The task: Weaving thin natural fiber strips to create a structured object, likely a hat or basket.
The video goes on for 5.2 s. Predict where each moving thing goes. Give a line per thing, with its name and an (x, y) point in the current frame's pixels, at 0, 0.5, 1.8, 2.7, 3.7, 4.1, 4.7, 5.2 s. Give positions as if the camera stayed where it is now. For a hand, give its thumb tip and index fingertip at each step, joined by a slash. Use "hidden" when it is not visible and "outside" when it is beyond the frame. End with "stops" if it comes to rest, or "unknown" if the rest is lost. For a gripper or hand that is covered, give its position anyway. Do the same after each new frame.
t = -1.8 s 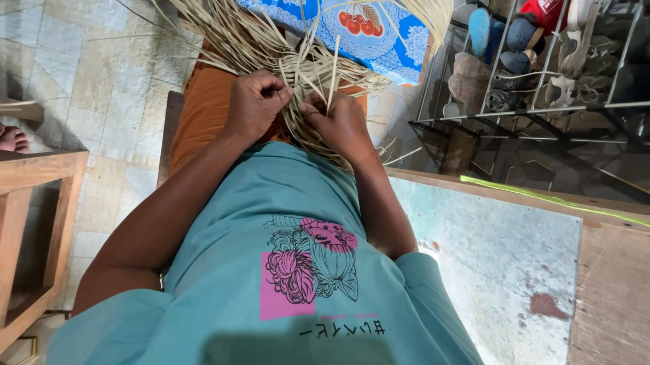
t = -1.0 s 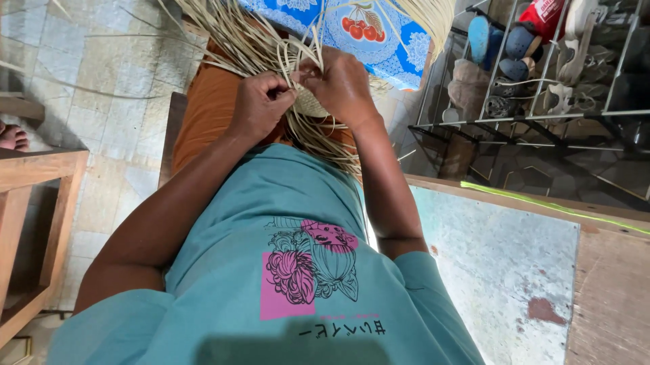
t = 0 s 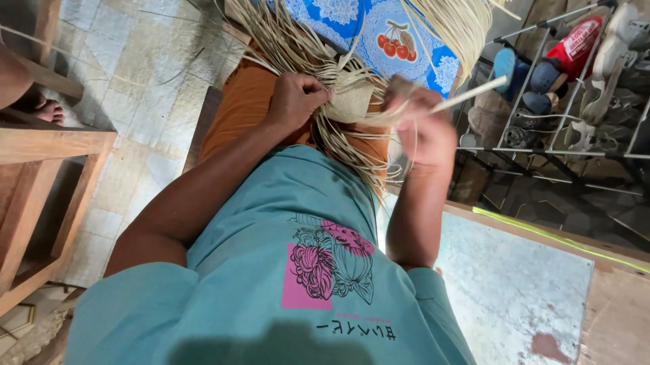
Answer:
partly woven straw basket with loose strips: (345, 93) (345, 89) (339, 90) (344, 89) (351, 92) (346, 90) (344, 94) (358, 82)
left hand: (333, 91)/(328, 98) (336, 90)/(322, 101) (336, 88)/(330, 87) (338, 88)/(332, 88) (320, 97)/(319, 112) (320, 81)/(323, 83) (328, 89)/(319, 92) (336, 84)/(334, 87)
right hand: (415, 113)/(389, 108) (328, 118)/(325, 117) (347, 94)/(335, 80) (342, 87)/(338, 87) (246, 127)/(252, 127) (320, 92)/(321, 86) (335, 126)/(363, 79) (345, 106)/(382, 75)

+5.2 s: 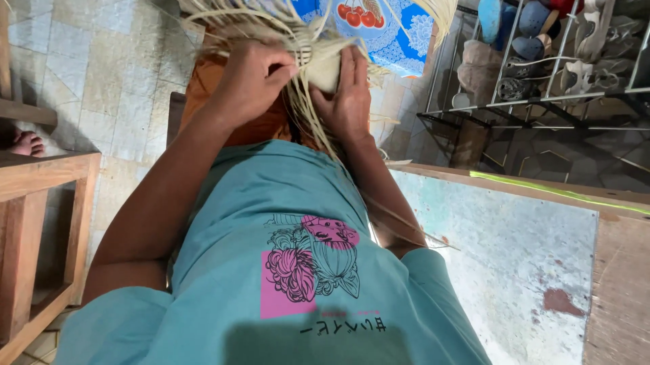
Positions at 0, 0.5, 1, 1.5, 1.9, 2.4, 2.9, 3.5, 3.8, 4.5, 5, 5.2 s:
partly woven straw basket with loose strips: (318, 61) (304, 75) (301, 75) (296, 72) (294, 71) (300, 72) (304, 72) (300, 79) (300, 78) (302, 68) (314, 73) (313, 73)
left hand: (293, 68)/(292, 71) (280, 79)/(277, 77) (276, 79)/(275, 81) (278, 82)/(280, 76) (276, 83)/(281, 81) (279, 88)/(279, 90) (284, 82)/(284, 85) (285, 83)/(285, 82) (284, 81)/(285, 86) (283, 78)/(284, 83) (287, 81)/(284, 83) (289, 83)/(285, 84)
right hand: (311, 88)/(342, 48) (309, 99)/(327, 56) (317, 90)/(321, 71) (274, 71)/(277, 69) (269, 77)/(275, 86) (278, 102)/(283, 109) (290, 102)/(298, 106) (272, 53)/(275, 68) (286, 54)/(287, 61) (291, 94)/(292, 98) (307, 84)/(315, 101) (303, 104)/(313, 113)

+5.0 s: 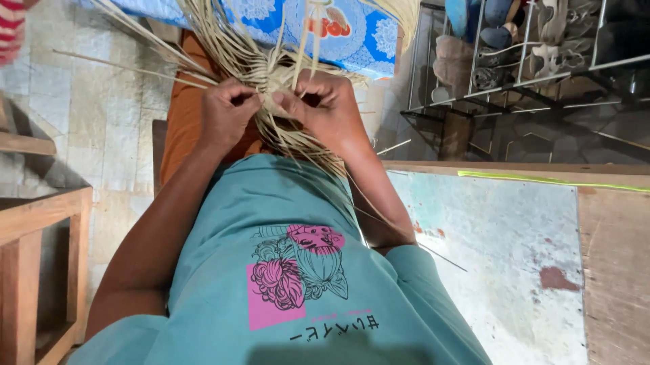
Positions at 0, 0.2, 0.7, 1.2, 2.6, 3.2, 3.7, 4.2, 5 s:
partly woven straw basket with loose strips: (283, 86) (284, 86) (282, 90) (275, 91) (271, 91) (274, 91) (281, 89) (278, 87) (274, 89)
right hand: (274, 97)/(284, 112) (278, 116)/(289, 123) (269, 117)/(274, 118) (263, 64)/(275, 79) (255, 74)/(258, 73) (269, 91)/(273, 90) (338, 32)/(307, 49) (290, 149)/(296, 167) (276, 95)/(266, 87)

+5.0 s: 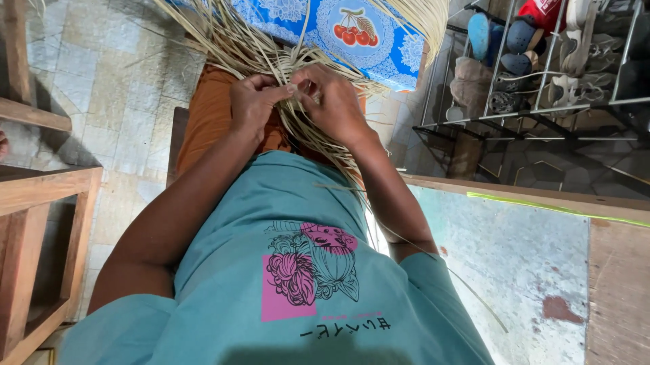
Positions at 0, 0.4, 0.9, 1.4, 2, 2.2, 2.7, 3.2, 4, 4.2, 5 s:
partly woven straw basket with loose strips: (301, 89) (301, 86) (302, 86) (313, 85) (315, 89) (314, 86) (300, 85) (302, 88) (299, 91) (296, 89) (300, 86)
left hand: (296, 87)/(281, 90) (292, 88)/(285, 93) (288, 82)/(279, 101) (289, 81)/(290, 94) (301, 88)/(293, 103) (297, 85)/(290, 103) (276, 83)/(276, 85) (274, 80)/(271, 79) (275, 91)/(272, 98) (274, 92)/(270, 101) (275, 98)/(278, 99)
right hand: (302, 95)/(294, 86) (301, 91)/(287, 77) (280, 87)/(290, 91) (202, 157)/(192, 144) (197, 157)/(180, 143) (197, 165)/(183, 155) (293, 85)/(298, 89) (307, 109)/(313, 67) (301, 109)/(315, 82) (288, 91)/(283, 81) (281, 111)/(286, 113)

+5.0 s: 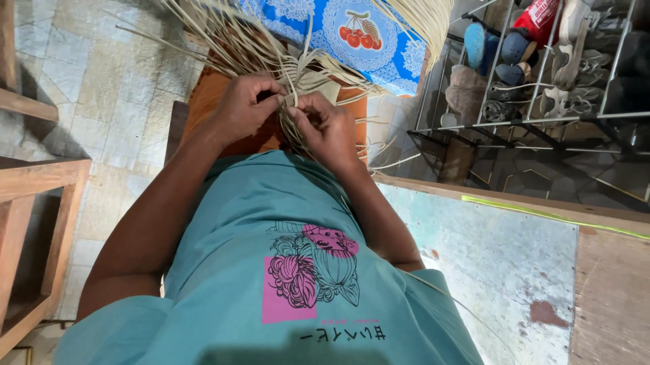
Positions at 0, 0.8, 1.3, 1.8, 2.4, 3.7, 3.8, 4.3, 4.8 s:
left hand: (281, 96)/(284, 97) (286, 96)/(286, 99) (290, 99)/(291, 102) (292, 97)/(288, 105) (285, 90)/(284, 97) (296, 98)/(292, 103) (297, 100)/(291, 107) (290, 95)/(287, 102) (292, 94)/(283, 105)
right hand: (289, 110)/(293, 111) (301, 123)/(296, 128) (300, 105)/(302, 113) (290, 67)/(296, 70) (288, 87)/(295, 91) (300, 98)/(309, 103) (296, 81)/(314, 95) (304, 82)/(309, 81) (293, 73)/(297, 81)

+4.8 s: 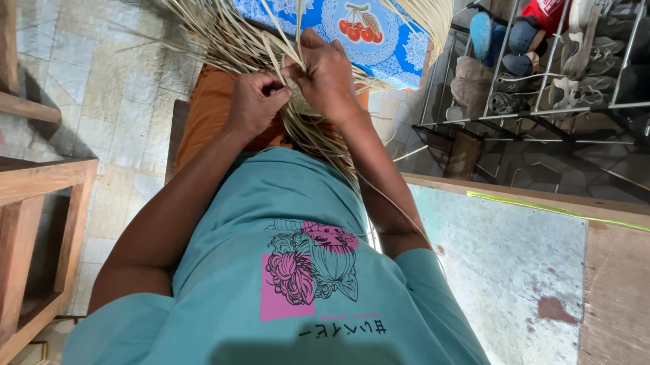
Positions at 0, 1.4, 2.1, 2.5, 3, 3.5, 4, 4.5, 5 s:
partly woven straw basket with loose strips: (303, 91) (306, 86) (301, 84) (300, 82) (306, 80) (320, 78) (316, 80) (305, 83) (307, 80)
left hand: (290, 90)/(281, 102) (292, 78)/(283, 93) (298, 84)/(283, 92) (298, 87)/(292, 86) (295, 78)/(297, 87) (297, 65)/(291, 81) (301, 75)/(294, 92) (256, 65)/(266, 72) (279, 67)/(263, 83)
right hand: (291, 69)/(295, 77) (335, 168)/(345, 172) (307, 101)/(301, 87) (301, 90)/(288, 75) (298, 77)/(318, 85) (211, 148)/(205, 142) (186, 174)/(195, 172) (319, 67)/(315, 60) (315, 102)/(321, 60)

